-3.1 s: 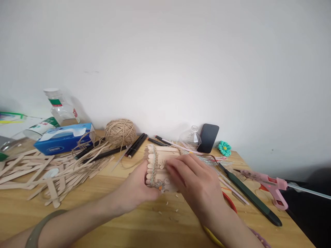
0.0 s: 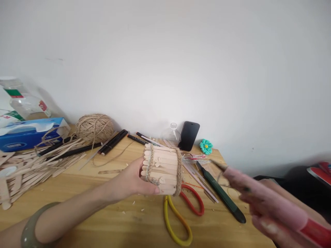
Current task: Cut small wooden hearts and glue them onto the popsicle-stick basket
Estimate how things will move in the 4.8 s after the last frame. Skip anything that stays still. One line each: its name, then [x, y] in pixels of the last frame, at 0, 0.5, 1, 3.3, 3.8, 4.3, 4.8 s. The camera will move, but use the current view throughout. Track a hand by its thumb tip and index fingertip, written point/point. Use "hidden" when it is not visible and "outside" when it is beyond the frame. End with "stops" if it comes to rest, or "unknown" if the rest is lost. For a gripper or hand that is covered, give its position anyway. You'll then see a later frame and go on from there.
popsicle-stick basket with twine trim: [162, 170] [161, 173] [161, 175] hidden [119, 147] [114, 153] [107, 154]
pink hot glue gun: [277, 205] [217, 200] [217, 200] [241, 184] [236, 182] [230, 181] [230, 181]
left hand: [164, 191]/[168, 166] [164, 203]/[175, 173] [164, 207]/[174, 172] unknown
right hand: [247, 207]/[223, 175] [201, 212]/[180, 174] [193, 209]/[179, 175] [235, 181]/[237, 186] unknown

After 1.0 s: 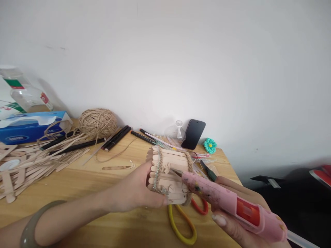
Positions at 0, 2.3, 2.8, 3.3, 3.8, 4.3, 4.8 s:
popsicle-stick basket with twine trim: [170, 175] hidden [126, 144] [120, 151] [113, 151] [109, 155] [110, 162]
pink hot glue gun: [233, 205] [245, 184] [242, 183] [237, 182] stops
right hand: [205, 212]/[190, 176] [241, 183]/[242, 187] unknown

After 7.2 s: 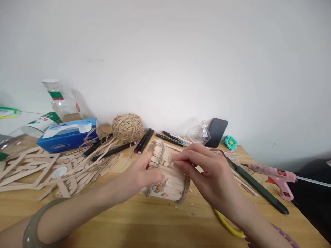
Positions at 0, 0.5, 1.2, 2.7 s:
left hand: [167, 175]/[173, 160] [166, 176]/[174, 167] [167, 175]/[172, 166] [167, 165]/[168, 168]
right hand: [180, 159]/[174, 167] [179, 159]/[175, 164] [229, 153]/[237, 164] [175, 160]/[185, 172]

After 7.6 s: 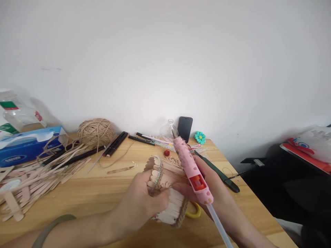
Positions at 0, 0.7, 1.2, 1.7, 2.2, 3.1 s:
popsicle-stick basket with twine trim: [168, 192] [166, 191] [166, 191] [165, 191] [165, 191] [164, 183]
pink hot glue gun: [193, 172] [191, 175] [189, 174] [187, 174] [185, 173] [263, 171]
left hand: [173, 192]/[168, 194] [172, 193]/[168, 196] [170, 187]/[166, 190] [170, 188]/[167, 190] [169, 186]/[169, 189] [160, 177]/[161, 173]
right hand: [174, 184]/[182, 171] [174, 184]/[174, 164] [173, 184]/[173, 159] [173, 183]/[175, 170] [171, 182]/[178, 175] [244, 167]/[224, 162]

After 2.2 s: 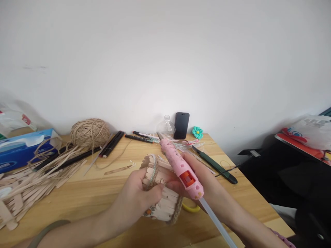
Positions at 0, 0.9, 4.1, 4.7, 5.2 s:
popsicle-stick basket with twine trim: [162, 189] [160, 180] [149, 163] [122, 152] [119, 152]
pink hot glue gun: [182, 169] [260, 162] [306, 156] [228, 155] [223, 153]
left hand: [167, 183]/[167, 185] [156, 174]/[158, 171] [145, 157]/[148, 144] [114, 147]/[116, 141] unknown
right hand: [168, 179]/[175, 171] [240, 159]/[220, 156] [283, 154]/[269, 167] [223, 157]/[223, 154] [246, 159]/[245, 156]

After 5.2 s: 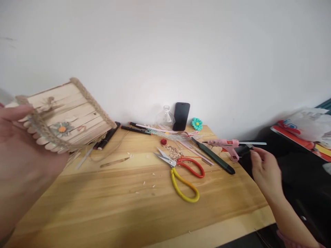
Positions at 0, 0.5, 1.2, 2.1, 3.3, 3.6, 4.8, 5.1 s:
popsicle-stick basket with twine trim: [108, 144] [103, 145] [105, 146] [113, 164] [107, 170] [108, 170] [110, 171] [111, 171]
small wooden heart piece: [154, 186] [154, 186] [149, 187] [129, 149] [127, 158] [126, 158] [124, 160] [124, 160]
right hand: [247, 151]/[246, 147] [158, 192]/[151, 197] [153, 185]/[151, 191] [133, 153]/[121, 152] [129, 155]/[123, 165] [126, 156]/[121, 166] [121, 160]/[120, 165] [120, 161]/[123, 165]

